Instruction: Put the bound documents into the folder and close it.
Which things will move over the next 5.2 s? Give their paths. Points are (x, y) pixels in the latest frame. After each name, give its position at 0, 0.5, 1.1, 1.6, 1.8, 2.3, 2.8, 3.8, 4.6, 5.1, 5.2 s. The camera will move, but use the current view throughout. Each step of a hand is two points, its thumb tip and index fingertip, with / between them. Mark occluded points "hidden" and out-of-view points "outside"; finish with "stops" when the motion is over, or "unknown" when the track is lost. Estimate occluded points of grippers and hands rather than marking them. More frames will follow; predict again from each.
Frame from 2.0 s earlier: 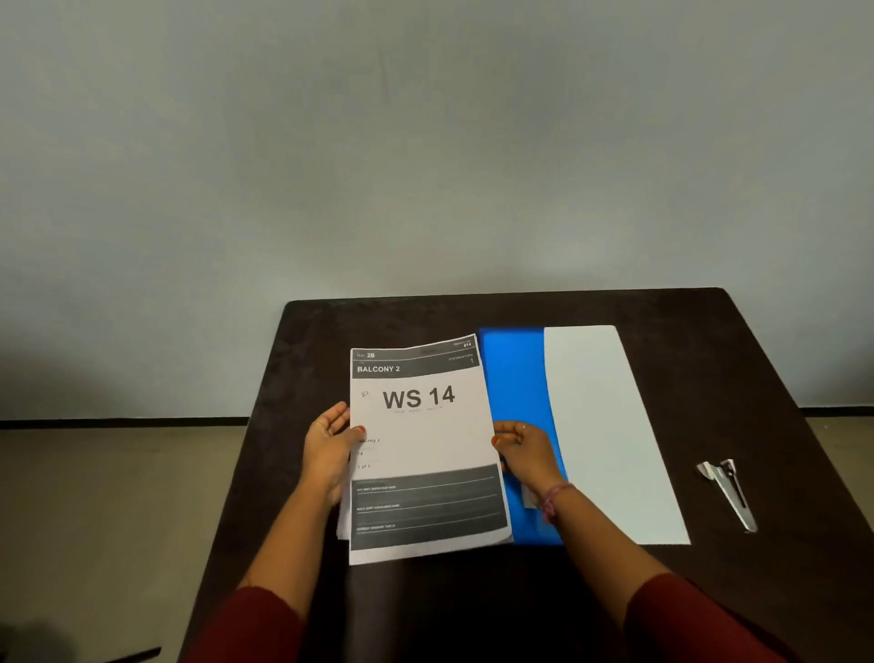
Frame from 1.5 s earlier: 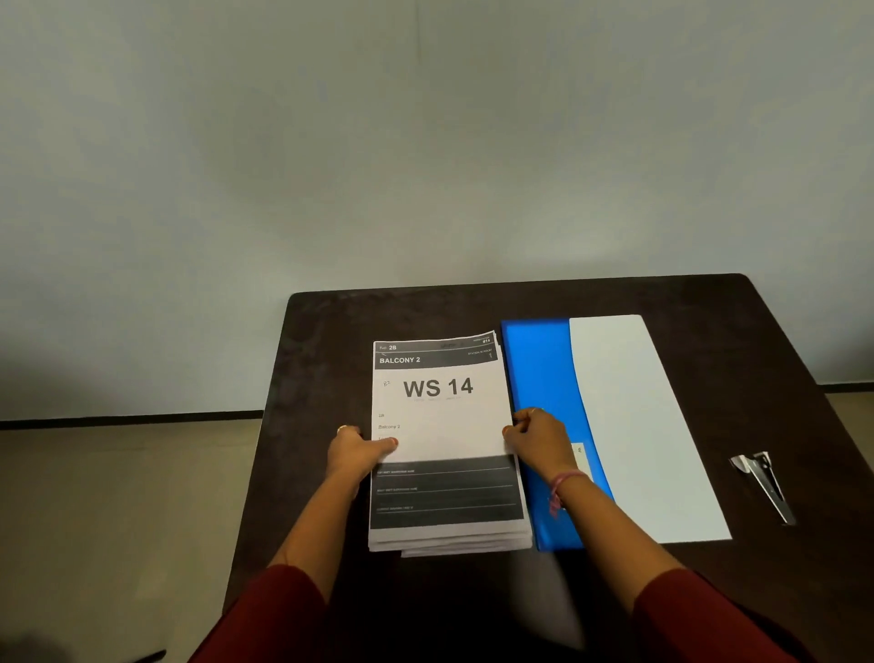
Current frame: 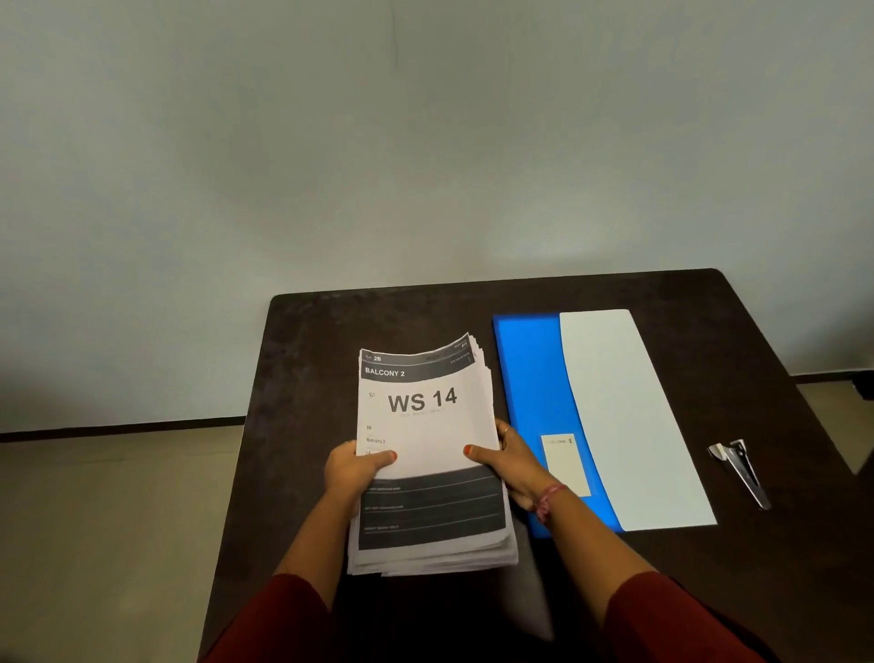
blue plastic folder with white flap: (598, 417) (598, 417) (547, 389) (549, 399) (536, 409) (458, 446) (442, 450) (445, 448) (436, 437) (432, 431) (433, 430)
"WS 14" bound document: (427, 451) (548, 440) (685, 447) (682, 453) (668, 458) (620, 459) (631, 439) (621, 437) stops
left hand: (392, 458)/(379, 452) (460, 431)/(462, 444) (554, 461)/(503, 443) (537, 458)/(523, 457) (510, 452)/(506, 449) (386, 482)/(382, 476) (360, 487)/(352, 484) (407, 482)/(401, 454) (428, 495)/(415, 444) (423, 501)/(412, 439) (421, 501)/(413, 438)
right hand: (463, 445)/(474, 424) (563, 441)/(566, 415) (675, 456)/(674, 436) (669, 457)/(669, 440) (659, 460)/(656, 439) (623, 458)/(623, 436) (645, 439)/(645, 421) (614, 419)/(629, 387) (429, 456)/(460, 420) (449, 458)/(446, 416) (450, 459)/(447, 419)

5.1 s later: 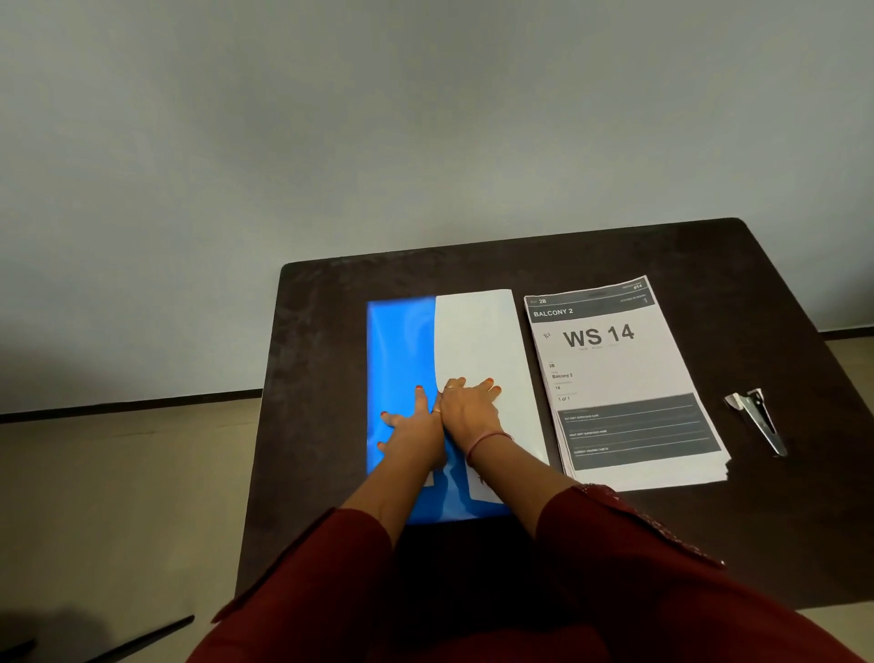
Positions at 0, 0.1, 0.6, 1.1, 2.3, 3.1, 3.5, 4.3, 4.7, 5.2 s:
blue plastic folder with white flap: (445, 390) (445, 388) (452, 404) (474, 403) (479, 409) (470, 402) stops
"WS 14" bound document: (615, 380) (615, 380) (615, 380) (615, 380) (688, 381) (691, 377) (743, 359) (659, 376) (649, 381) (641, 385)
left hand: (438, 456)/(426, 399) (437, 456)/(427, 397) (430, 455)/(447, 391) (429, 451)/(447, 391) (588, 448)/(566, 398) (591, 438)/(560, 389) (609, 440)/(572, 387) (572, 412)/(565, 398) (595, 403)/(563, 380) (591, 392)/(565, 378)
right hand: (463, 414)/(459, 374) (463, 415)/(459, 377) (490, 376)/(490, 390) (607, 375)/(603, 376) (666, 382)/(704, 373) (676, 381)/(674, 380) (773, 371)/(769, 365) (698, 384)/(689, 381) (692, 384)/(705, 372) (697, 376)/(711, 354)

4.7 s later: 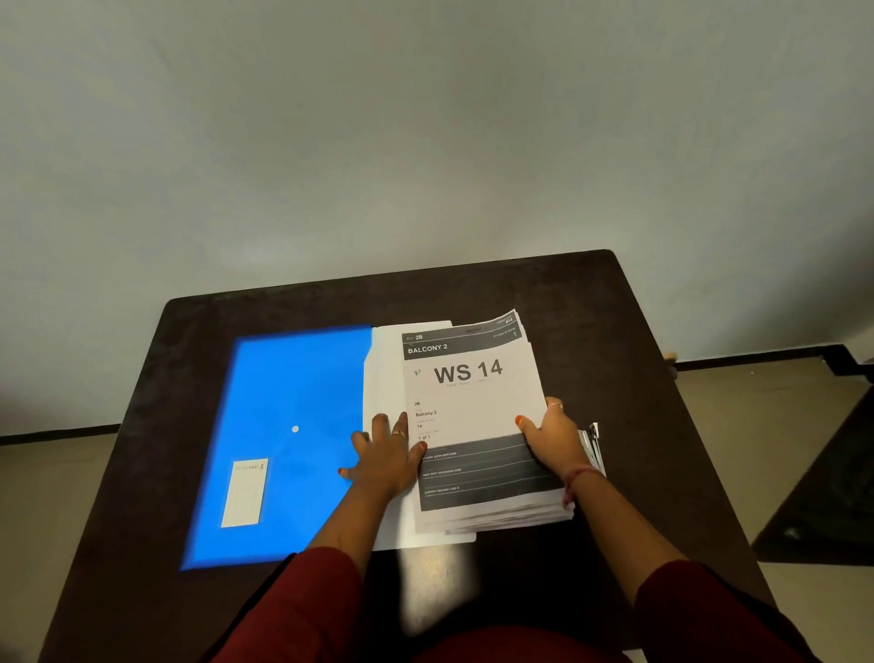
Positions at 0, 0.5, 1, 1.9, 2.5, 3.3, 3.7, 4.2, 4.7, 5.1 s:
"WS 14" bound document: (478, 416) (476, 419) (479, 418) (478, 421) (478, 424) (478, 415) (471, 411) (427, 412) (415, 426) (413, 435)
left hand: (423, 438)/(405, 414) (421, 427)/(406, 412) (411, 404)/(407, 406) (423, 360)/(404, 345) (407, 346)/(397, 338) (406, 333)/(415, 338) (388, 332)/(403, 336) (332, 327)/(347, 336) (349, 418)/(362, 414) (344, 421)/(356, 424)
right hand: (520, 418)/(542, 405) (524, 410)/(547, 387) (538, 393)/(543, 387) (545, 399)/(537, 393) (542, 402)/(535, 396) (530, 400)/(552, 371) (517, 374)/(535, 353) (487, 414)/(486, 398) (467, 436)/(467, 422) (462, 457)/(470, 430)

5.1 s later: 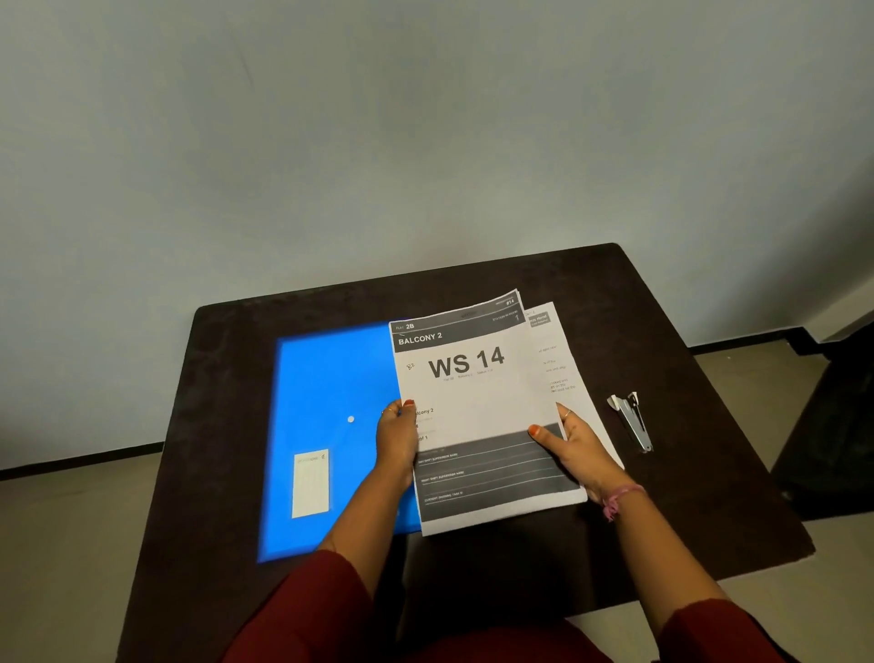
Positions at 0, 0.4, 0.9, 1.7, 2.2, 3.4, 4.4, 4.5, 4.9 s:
"WS 14" bound document: (478, 410) (511, 406) (505, 410) (456, 393) (412, 416) (368, 422) (333, 424) stops
left hand: (410, 403)/(422, 405) (423, 437)/(339, 425) (435, 456)/(353, 429) (425, 450)/(362, 429) (415, 449)/(368, 418) (436, 467)/(399, 413) (415, 453)/(399, 408) (417, 455)/(401, 410) (436, 470)/(419, 419)
right hand: (530, 425)/(530, 402) (559, 418)/(563, 391) (552, 413)/(553, 381) (494, 398)/(501, 368) (455, 431)/(469, 390) (433, 422)/(444, 398) (407, 429)/(406, 416) (407, 430)/(406, 417) (446, 431)/(433, 418)

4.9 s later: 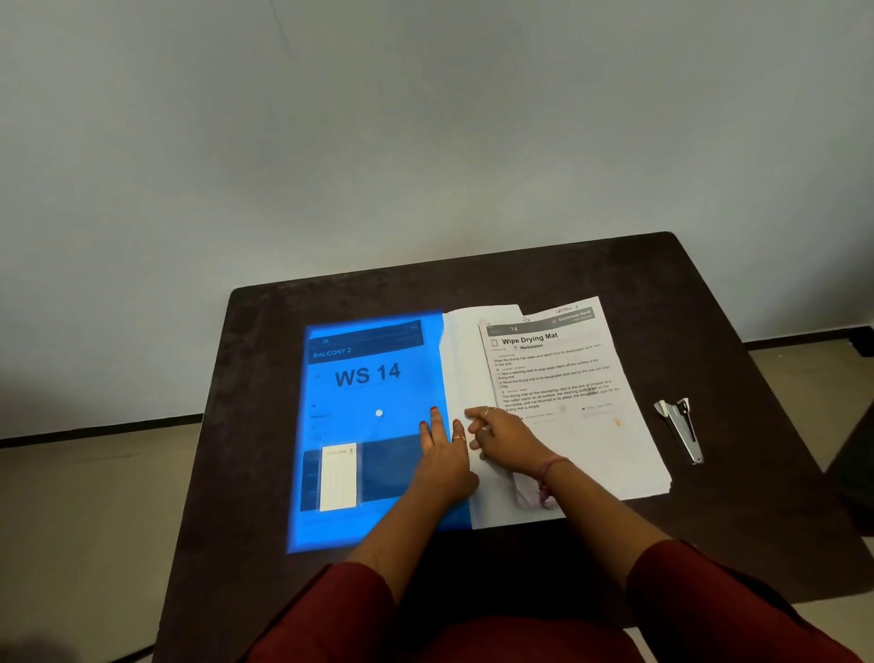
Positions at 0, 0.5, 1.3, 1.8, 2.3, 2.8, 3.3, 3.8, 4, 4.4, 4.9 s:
"Wipe Drying Mat" bound document: (568, 401) (566, 405) (570, 399) (572, 400) (579, 397) (586, 399) (592, 401) (573, 396) (571, 409) (569, 420) (567, 425)
left hand: (469, 469)/(453, 415) (508, 419)/(488, 400) (508, 386)/(506, 380) (510, 380)/(507, 372) (522, 365)/(491, 352) (523, 342)/(511, 332) (525, 342)/(529, 333) (496, 337)/(500, 333) (485, 343)/(488, 343) (472, 377)/(444, 369) (464, 458)/(382, 445)
right hand: (481, 429)/(467, 414) (600, 387)/(593, 373) (608, 345)/(604, 335) (617, 341)/(612, 336) (631, 347)/(620, 345) (637, 354)/(633, 352) (621, 357)/(633, 337) (627, 370)/(610, 370) (618, 389)/(602, 390) (620, 425)/(615, 409) (616, 432)/(614, 414)

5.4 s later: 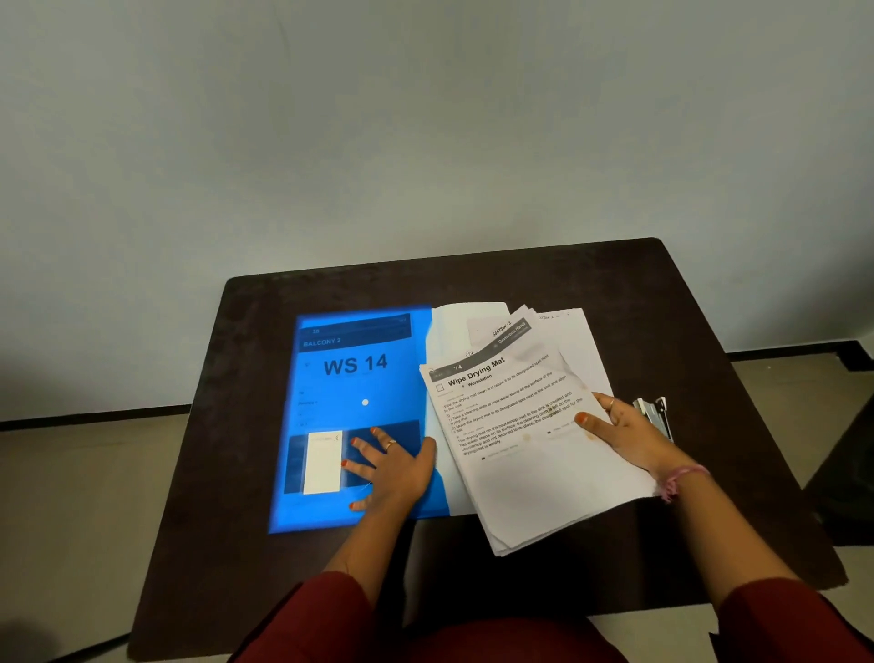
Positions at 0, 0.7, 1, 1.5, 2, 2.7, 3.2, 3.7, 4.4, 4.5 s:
"Wipe Drying Mat" bound document: (527, 432) (513, 441) (495, 420) (471, 396) (466, 389) (433, 392) (401, 399) (369, 399) (354, 399) (354, 399)
left hand: (429, 438)/(376, 428) (429, 434)/(382, 423) (429, 433)/(381, 416) (420, 439)/(417, 390) (425, 454)/(412, 408) stops
right hand: (576, 417)/(571, 401) (557, 409)/(548, 395) (534, 388)/(523, 372) (506, 371)/(507, 344) (507, 375)/(512, 347) (475, 394)/(485, 366) (446, 399)/(459, 380) (436, 400)/(438, 390) (420, 404)/(423, 395) (420, 406)/(424, 396)

